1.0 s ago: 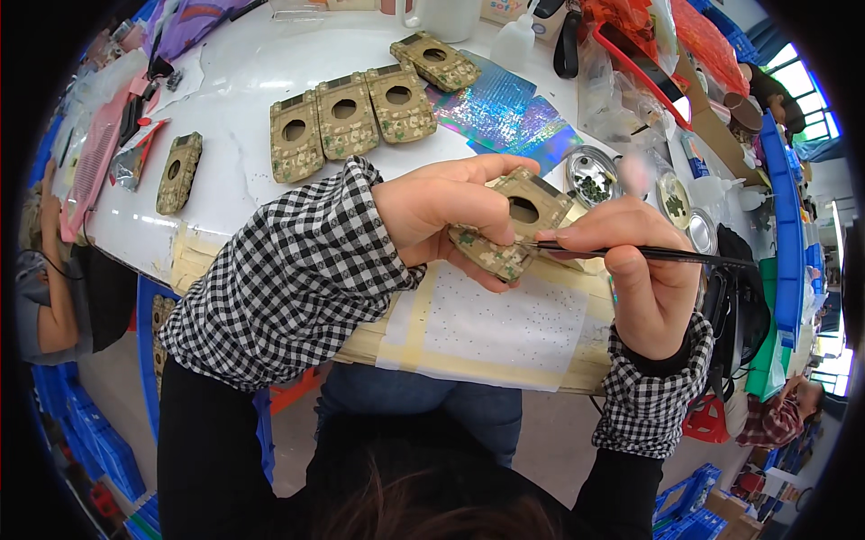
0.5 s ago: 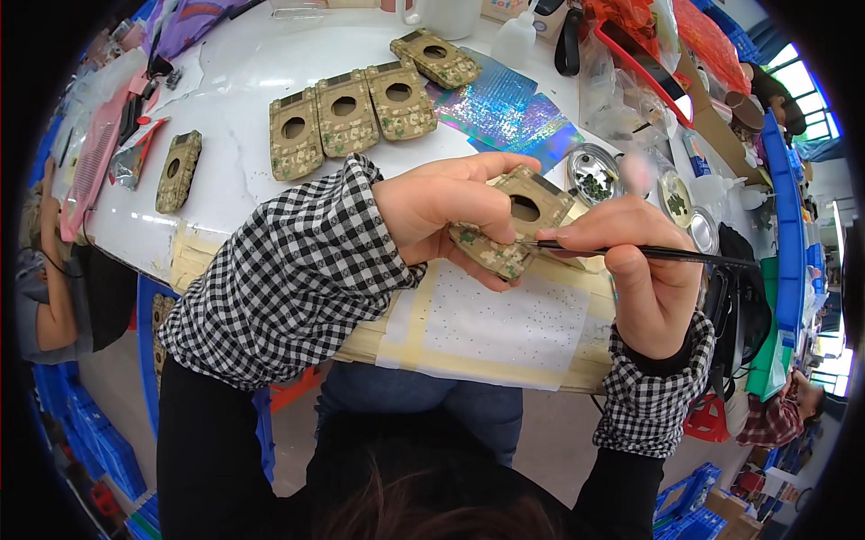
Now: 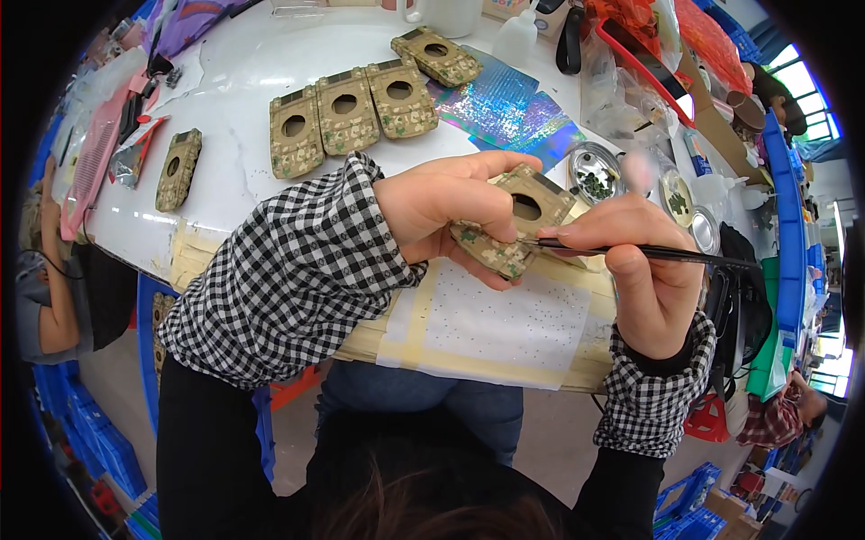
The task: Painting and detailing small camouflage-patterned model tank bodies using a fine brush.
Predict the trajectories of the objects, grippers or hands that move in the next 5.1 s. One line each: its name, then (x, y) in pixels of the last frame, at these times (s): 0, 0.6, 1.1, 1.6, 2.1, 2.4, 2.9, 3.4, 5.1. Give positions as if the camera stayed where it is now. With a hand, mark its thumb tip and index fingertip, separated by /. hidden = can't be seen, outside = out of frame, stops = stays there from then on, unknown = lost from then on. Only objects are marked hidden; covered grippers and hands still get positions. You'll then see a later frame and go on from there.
camouflage model tank body: (514, 223) (513, 222) (510, 221) (510, 222) (510, 218) (511, 207) (511, 188) (481, 138) (305, 155)
black tweezers: (644, 249) (644, 248) (639, 250) (653, 242) (666, 233) (703, 196) (692, 213) (676, 208) (655, 202)
left hand: (507, 229)/(536, 173) (508, 228)/(536, 172) (508, 230)/(534, 172) (509, 230)/(535, 171) (507, 223)/(539, 171) (512, 217)/(526, 143) (506, 203)/(504, 108) (462, 131)/(458, 76) unknown

